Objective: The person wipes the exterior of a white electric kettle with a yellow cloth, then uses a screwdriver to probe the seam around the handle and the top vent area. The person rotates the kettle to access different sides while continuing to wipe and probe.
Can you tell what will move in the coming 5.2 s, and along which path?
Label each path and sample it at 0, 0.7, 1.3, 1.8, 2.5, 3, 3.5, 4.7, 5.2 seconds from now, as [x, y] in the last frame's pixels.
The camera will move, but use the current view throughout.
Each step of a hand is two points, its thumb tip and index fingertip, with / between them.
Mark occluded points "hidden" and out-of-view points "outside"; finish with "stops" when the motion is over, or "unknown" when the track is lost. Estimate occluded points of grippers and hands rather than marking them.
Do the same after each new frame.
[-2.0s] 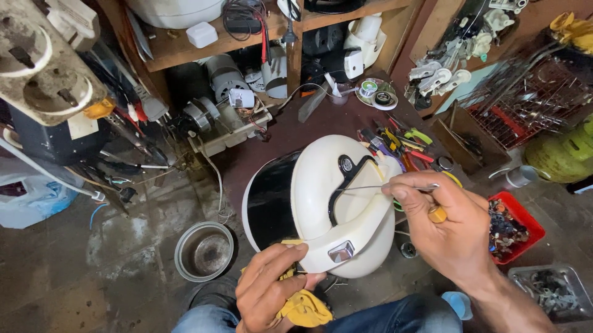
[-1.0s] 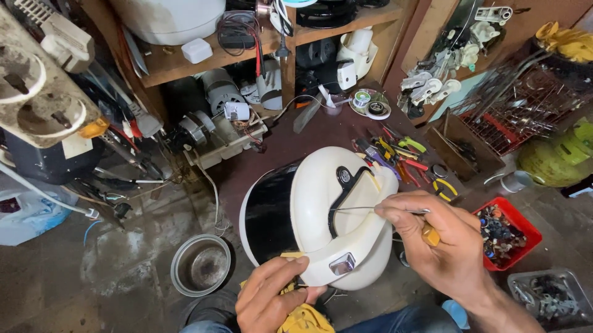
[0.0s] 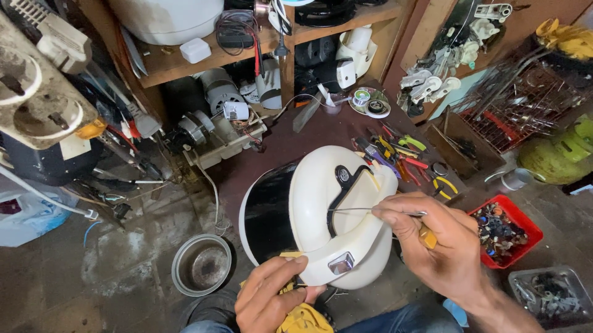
white and black electric kettle: [317, 216] [316, 217] [317, 217] [299, 220] [313, 218] [322, 217] stops
yellow cloth: [303, 318] [301, 318] [285, 321] [232, 290] [252, 302] [267, 313] [280, 313] [294, 316] [294, 315]
thin screwdriver with yellow handle: [385, 211] [392, 213] [483, 205] [408, 180] [378, 177] [393, 185] [395, 184] [393, 173] [393, 172]
left hand: [326, 286]/[303, 292] [325, 284]/[303, 290] [309, 284]/[290, 291] [262, 289]/[249, 276] [272, 282]/[260, 294] [293, 285]/[277, 287] [304, 282]/[290, 283] [319, 281]/[299, 286] [318, 280]/[299, 286]
right hand: [388, 214]/[383, 209] [396, 219]/[397, 208] [485, 206]/[487, 199] [407, 172]/[403, 168] [390, 188]/[377, 171] [397, 193]/[387, 180] [402, 196]/[392, 177] [393, 178]/[388, 170] [390, 177]/[386, 171]

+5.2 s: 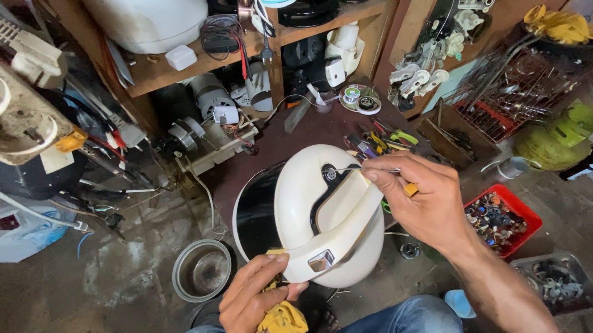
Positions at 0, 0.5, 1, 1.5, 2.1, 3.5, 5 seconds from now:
white and black electric kettle: [310, 216] [312, 215] [312, 215] [312, 215] [310, 215] [307, 219] [276, 197]
yellow cloth: [282, 316] [283, 316] [282, 315] [282, 316] [280, 316] [253, 321] [177, 235]
thin screwdriver with yellow handle: [372, 169] [374, 176] [374, 166] [373, 171] [373, 178] [469, 176] [450, 205]
left hand: [306, 281]/[286, 287] [306, 281]/[287, 287] [305, 280]/[287, 287] [306, 279]/[287, 288] [305, 280]/[286, 288] [275, 286]/[262, 291] [204, 219]/[190, 206]
right hand: [370, 174]/[366, 168] [374, 178]/[369, 175] [373, 170]/[369, 167] [371, 174]/[368, 172] [373, 183]/[368, 177] [473, 174]/[471, 170] [453, 206]/[454, 203]

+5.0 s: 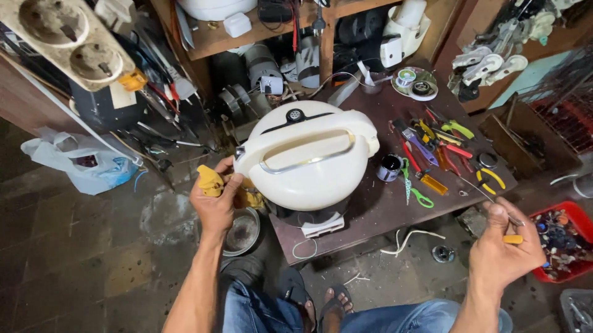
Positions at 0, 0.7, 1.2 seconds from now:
yellow cloth: [214, 183] [362, 256] [456, 156]
thin screwdriver with yellow handle: [495, 202] [504, 215] [533, 224]
left hand: [238, 174]/[228, 160] [361, 265]/[357, 261] [454, 171]/[449, 160]
right hand: [498, 204]/[500, 201] [504, 213]/[509, 209] [534, 224]/[538, 220]

